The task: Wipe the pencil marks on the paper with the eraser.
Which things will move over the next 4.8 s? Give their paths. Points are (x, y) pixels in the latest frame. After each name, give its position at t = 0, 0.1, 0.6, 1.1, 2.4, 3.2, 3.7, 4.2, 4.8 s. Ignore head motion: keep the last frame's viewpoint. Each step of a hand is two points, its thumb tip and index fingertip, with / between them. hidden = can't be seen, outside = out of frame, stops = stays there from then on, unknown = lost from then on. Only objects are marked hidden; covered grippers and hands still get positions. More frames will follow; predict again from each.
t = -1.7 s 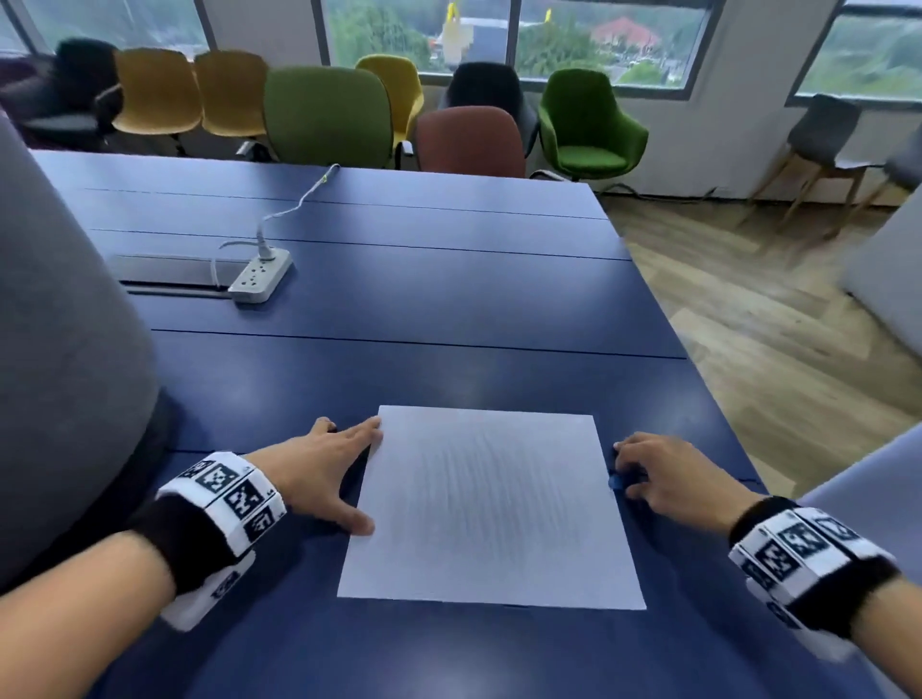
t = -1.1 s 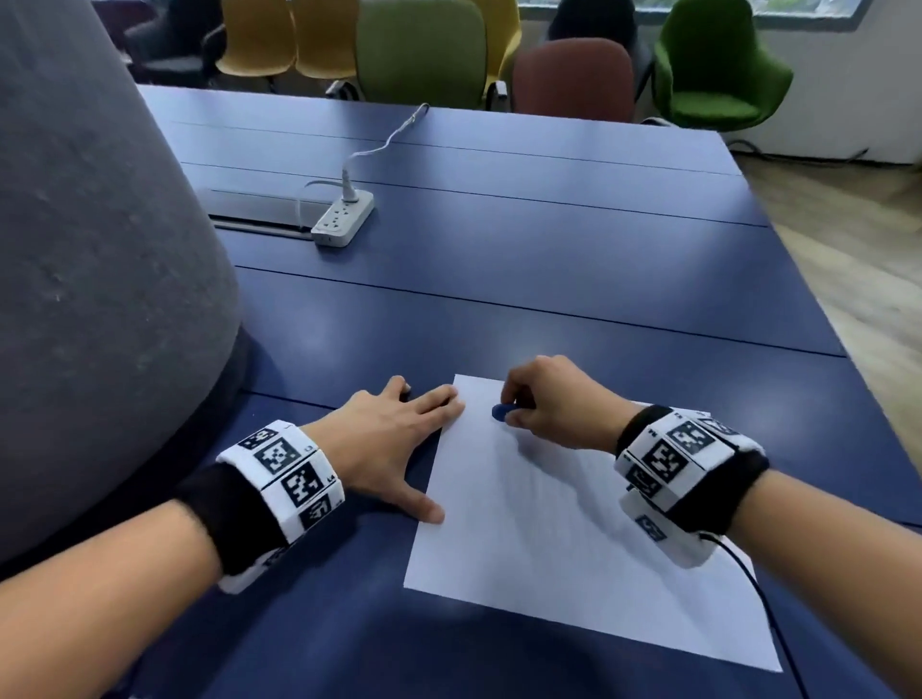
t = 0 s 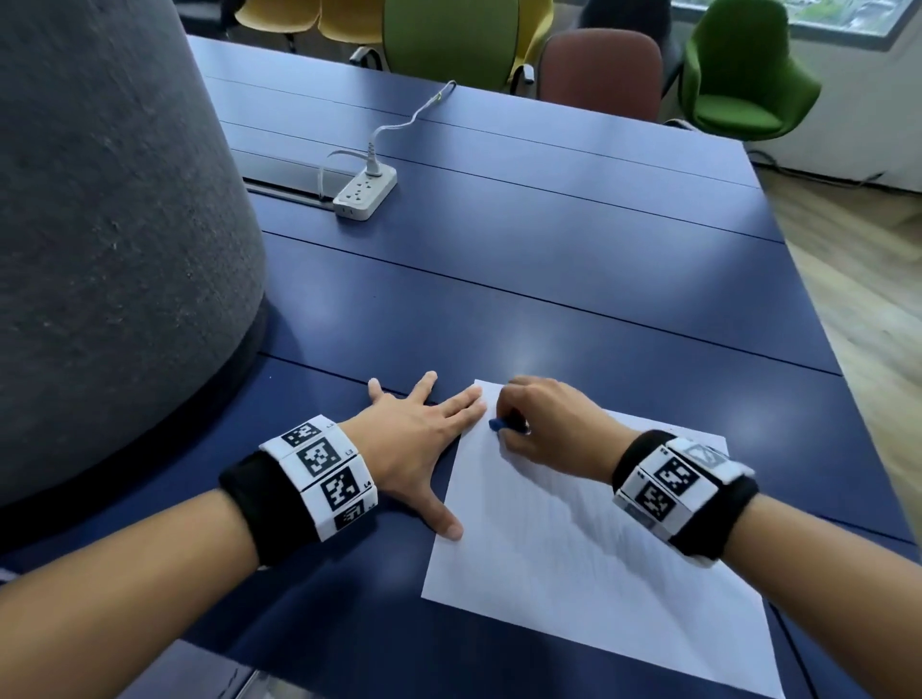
small blue eraser: (498, 424) (493, 467) (499, 445) (499, 464) (490, 496) (487, 511) (489, 529) (500, 469) (504, 443)
white paper with pencil marks: (594, 522) (602, 541) (608, 557) stops
left hand: (455, 541)/(483, 402) (458, 562)/(490, 416) (464, 575)/(492, 421) (464, 582)/(491, 425) stops
right hand: (499, 424)/(512, 426) (498, 473)/(513, 474) (499, 447)/(510, 445) (503, 468)/(513, 467) (492, 501)/(508, 498) (487, 520)/(497, 513) (495, 542)/(496, 532) (502, 476)/(510, 474) (502, 446)/(516, 442)

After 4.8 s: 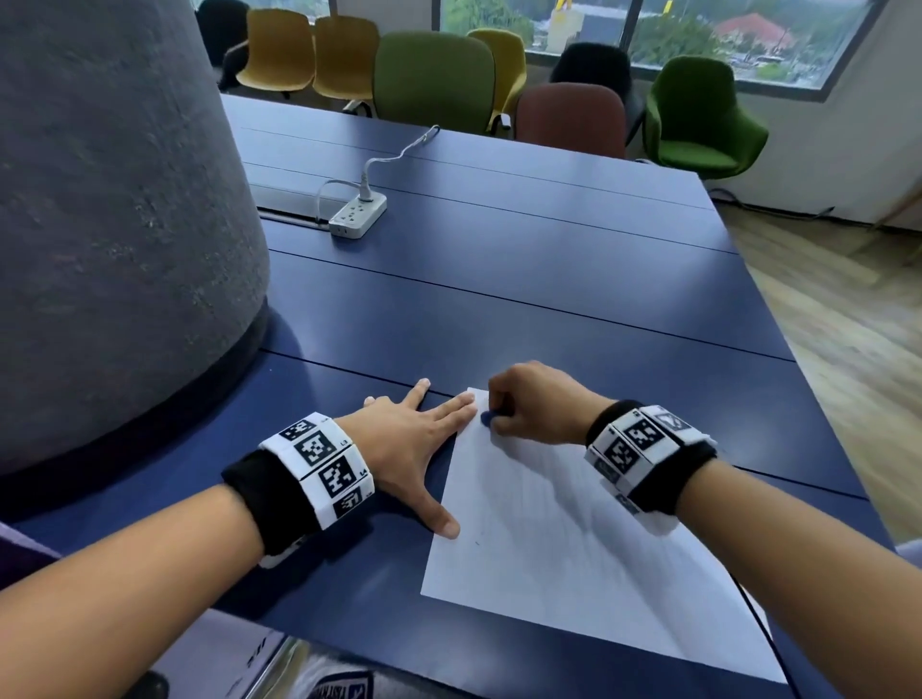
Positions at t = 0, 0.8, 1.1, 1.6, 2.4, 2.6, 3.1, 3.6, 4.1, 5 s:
small blue eraser: (490, 418) (478, 470) (486, 471) (481, 491) (484, 500) (479, 526) (483, 442) (493, 414) (496, 438) (494, 443)
right hand: (487, 420)/(500, 417) (486, 477)/(493, 469) (491, 479)/(500, 472) (483, 499)/(494, 486) (488, 505)/(494, 498) (484, 532)/(488, 519) (484, 446)/(503, 441) (493, 418)/(507, 417) (496, 443)/(512, 437) (493, 450)/(508, 446)

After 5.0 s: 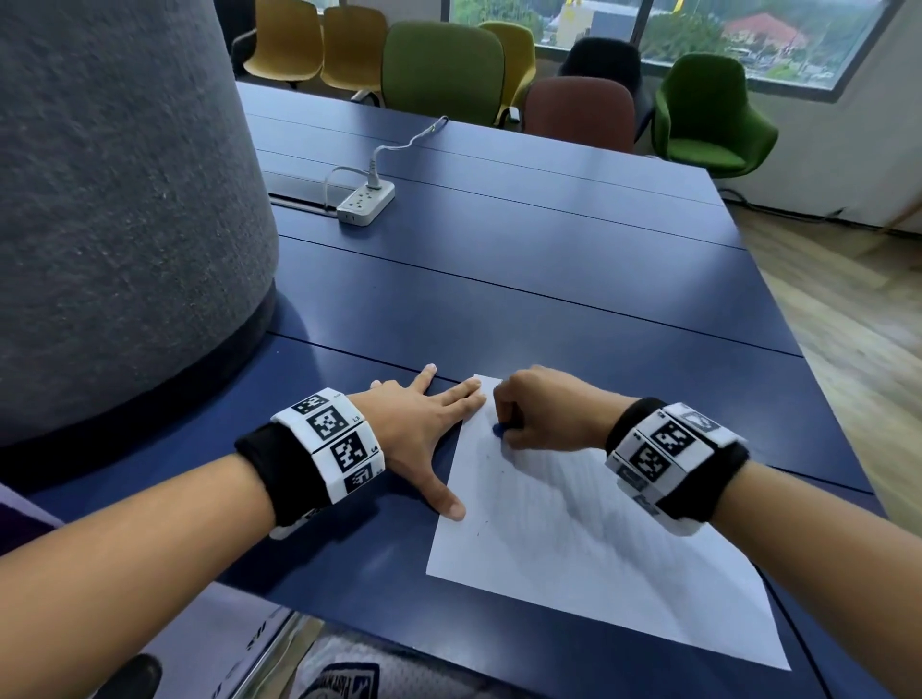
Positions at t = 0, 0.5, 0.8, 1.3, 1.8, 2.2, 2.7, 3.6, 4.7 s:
small blue eraser: (500, 428) (495, 475) (491, 514) (496, 491) (497, 410) (503, 416) (500, 435) (516, 414) (503, 446)
white paper with pencil marks: (599, 509) (599, 508) (599, 507) (600, 512) (600, 509) (600, 510) (600, 509) (599, 519) (598, 537)
left hand: (456, 523)/(483, 395) (455, 522)/(481, 394) (456, 522)/(481, 393) (457, 522)/(482, 395) (458, 522)/(483, 393) (457, 521)/(482, 394) (456, 520)/(483, 393) (455, 525)/(481, 396) (447, 541)/(498, 397)
right hand: (499, 435)/(514, 431) (496, 481)/(508, 472) (500, 524)/(505, 508) (497, 501)/(508, 493) (497, 416)/(514, 412) (502, 423)/(511, 418) (500, 441)/(516, 435) (514, 417)/(528, 415) (506, 455)/(517, 449)

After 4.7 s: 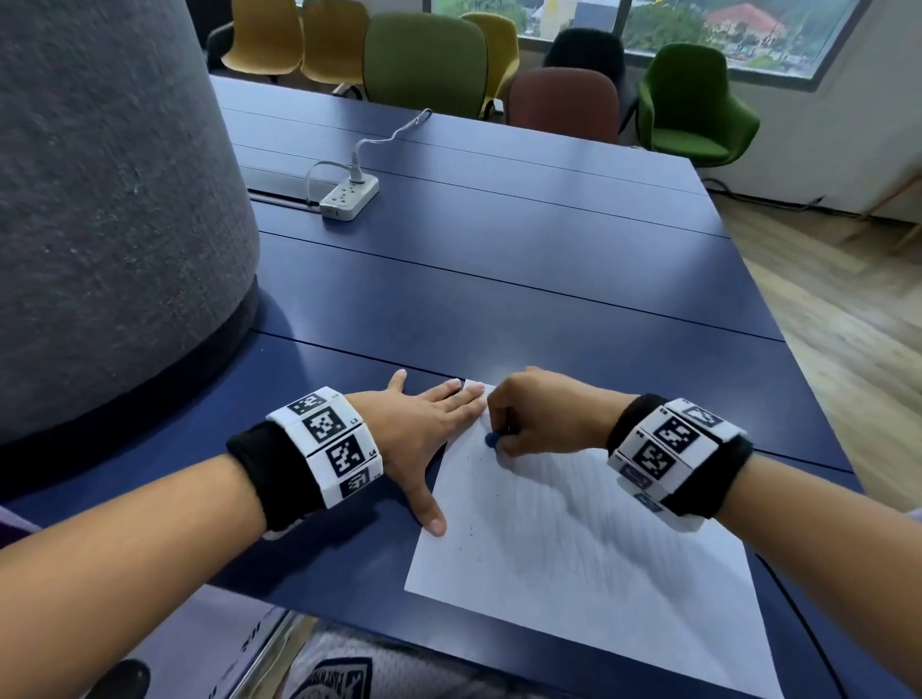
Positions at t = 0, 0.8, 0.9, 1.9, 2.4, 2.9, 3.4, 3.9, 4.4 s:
small blue eraser: (493, 438) (485, 533) (485, 517) (471, 478) (482, 489) (492, 426) (493, 446) (498, 414) (500, 464)
right hand: (495, 447)/(506, 440) (490, 542)/(497, 526) (490, 525)/(497, 512) (472, 481)/(486, 473) (487, 495)/(498, 490) (493, 429)/(509, 427) (494, 450)/(507, 447) (496, 421)/(510, 417) (504, 475)/(514, 461)

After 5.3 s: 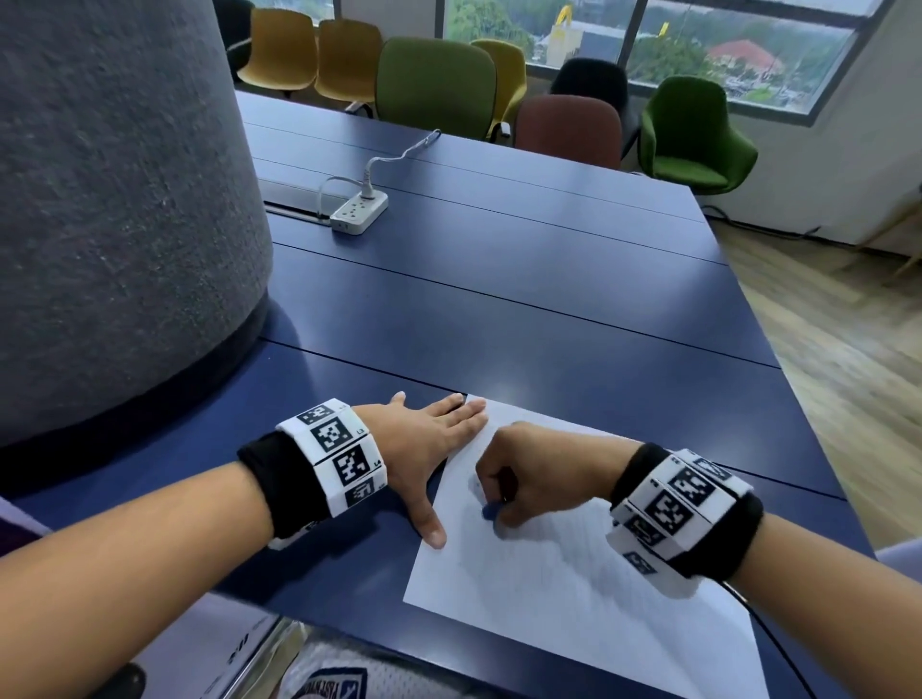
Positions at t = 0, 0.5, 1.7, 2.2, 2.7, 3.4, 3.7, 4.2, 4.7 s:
small blue eraser: (491, 510) (489, 458) (505, 416) (507, 474) (499, 481) (486, 567) (485, 567) (497, 544) (500, 510)
right hand: (498, 520)/(501, 507) (489, 466)/(501, 459) (505, 425)/(514, 419) (512, 482)/(518, 471) (500, 493)/(510, 485) (495, 574)/(502, 562) (494, 575)/(503, 561) (498, 556)/(512, 546) (500, 519)/(517, 511)

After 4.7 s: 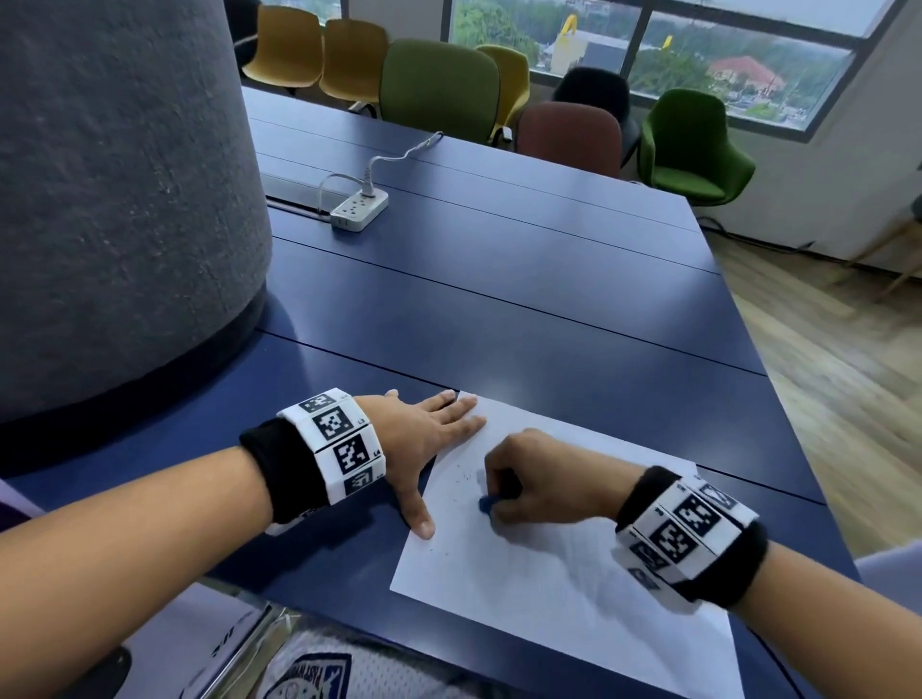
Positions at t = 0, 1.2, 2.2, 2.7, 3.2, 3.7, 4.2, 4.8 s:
small blue eraser: (488, 503) (498, 456) (498, 455) (496, 441) (493, 502) (489, 507) (487, 519) (484, 526)
right hand: (488, 512)/(504, 505) (497, 466)/(512, 457) (502, 462)/(510, 452) (498, 448)/(510, 444) (497, 507)/(506, 496) (491, 518)/(501, 510) (495, 533)/(502, 521) (489, 537)/(502, 529)

